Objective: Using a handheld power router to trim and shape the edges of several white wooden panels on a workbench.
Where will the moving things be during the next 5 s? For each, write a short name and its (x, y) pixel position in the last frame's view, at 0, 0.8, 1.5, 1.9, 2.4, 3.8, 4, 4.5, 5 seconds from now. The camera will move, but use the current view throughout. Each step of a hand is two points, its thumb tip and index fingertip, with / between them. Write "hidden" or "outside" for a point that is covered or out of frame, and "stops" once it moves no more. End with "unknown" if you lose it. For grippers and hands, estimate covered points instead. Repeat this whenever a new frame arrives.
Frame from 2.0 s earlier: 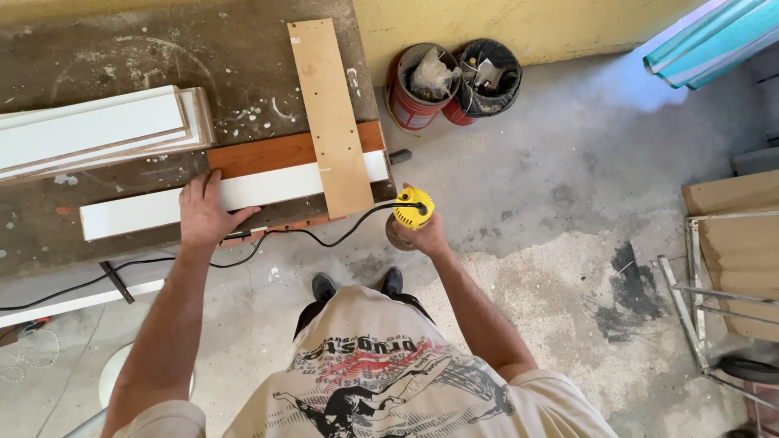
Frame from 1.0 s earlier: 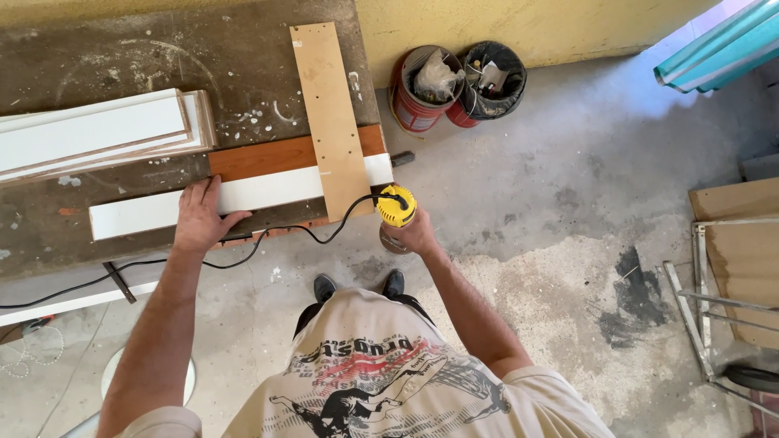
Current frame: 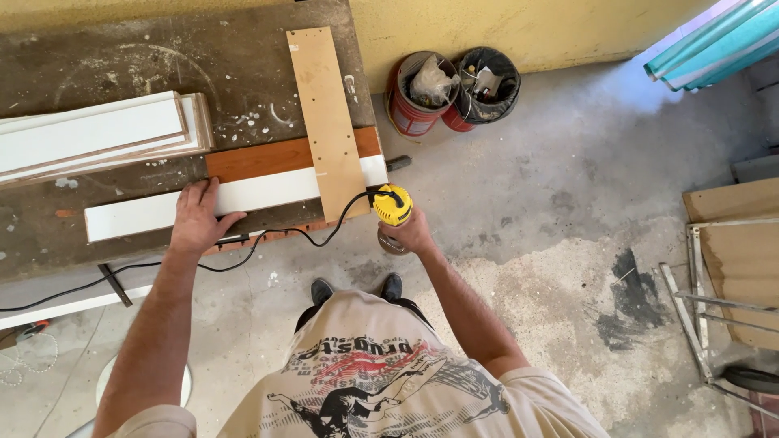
yellow handheld trim router: (392, 211) (394, 209) (420, 190) (410, 177) (404, 166) (405, 159) (414, 188) (435, 219) (361, 255)
left hand: (242, 215)/(213, 178) (244, 215)/(217, 177) (296, 212)/(289, 155) (297, 208)/(295, 154) (296, 208)/(295, 154) (297, 209)/(296, 155) (297, 209)/(296, 154) (353, 205)/(356, 179) (317, 270)/(327, 262)
right hand: (373, 225)/(391, 204) (376, 225)/(393, 203) (390, 202)/(407, 189) (381, 186)/(399, 166) (377, 174)/(393, 157) (379, 169)/(389, 155) (381, 197)/(394, 180) (419, 230)/(436, 212) (360, 266)/(351, 229)

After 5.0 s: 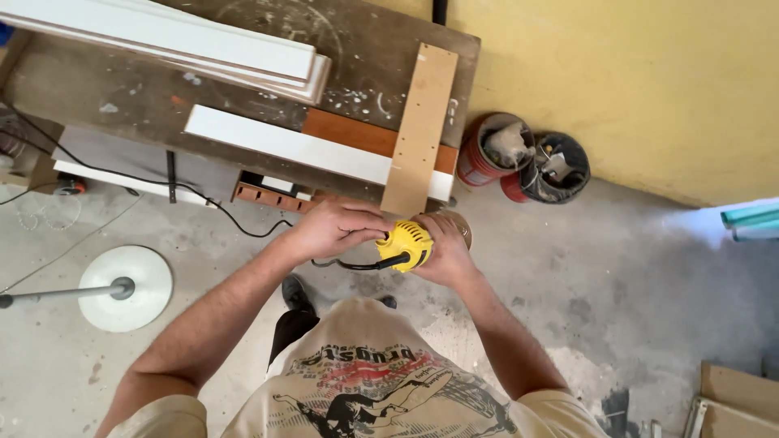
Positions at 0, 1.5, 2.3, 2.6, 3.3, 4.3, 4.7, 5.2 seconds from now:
yellow handheld trim router: (416, 242) outside outside outside outside outside outside outside
narrow white panel: (316, 152) (326, 155) (162, 81) (143, 13) (167, 30) (212, 120) (212, 138) (173, 117)
stack of narrow white panels: (170, 33) (170, 33) (170, 33) (170, 33) (174, 32) (209, 123) (214, 132) (177, 114)
wide white panel: hidden hidden hidden hidden hidden (252, 166) (247, 180) (204, 165)
left hand: (384, 231)/(395, 228) outside outside outside outside outside outside (95, 122)/(119, 78)
right hand: (401, 257)/(412, 220) (289, 169)/(296, 137) (138, 105)/(144, 58) (111, 31)/outside (146, 57)/(166, 21) (176, 144)/(215, 114) (188, 158)/(204, 119) (175, 147)/(186, 103)

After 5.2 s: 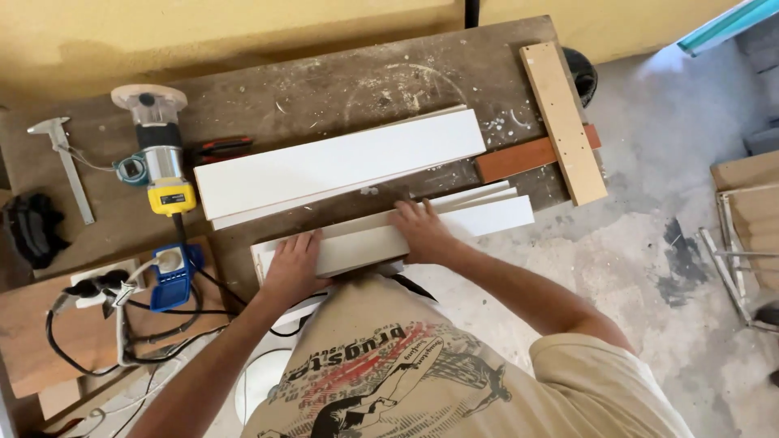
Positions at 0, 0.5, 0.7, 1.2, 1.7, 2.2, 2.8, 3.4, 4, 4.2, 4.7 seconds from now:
narrow white panel: (399, 240) (413, 224) (456, 110) (461, 79) stops
stack of narrow white panels: (387, 234) (407, 230) (449, 117) (456, 92) (462, 93) stops
wide white panel: (341, 164) (341, 164) (341, 164) (341, 164) (352, 163) (388, 221) (399, 232) (399, 232) (406, 255) (409, 266) hidden
stack of wide white panels: hidden hidden hidden hidden (386, 172) (386, 172) (361, 161) (386, 168) (417, 234) (420, 248) (436, 269)
left hand: (329, 285)/(319, 235) (327, 262)/(316, 220) (360, 157)/(346, 114) (384, 111)/(375, 77) (343, 199)/(345, 142) (384, 253)/(392, 199) (233, 194)/(194, 201) (249, 202)/(208, 215) (298, 258)/(258, 274) (307, 264)/(266, 276) (324, 275)/(273, 272)
right hand: (410, 262)/(391, 220) (480, 223)/(471, 185) (518, 131)/(514, 83) (508, 95)/(500, 60) (466, 166)/(445, 118) (513, 224)/(491, 173) (464, 129)/(479, 117) (485, 134)/(502, 129) (512, 195)/(523, 201) (515, 207)/(527, 213) (520, 222)/(521, 227)

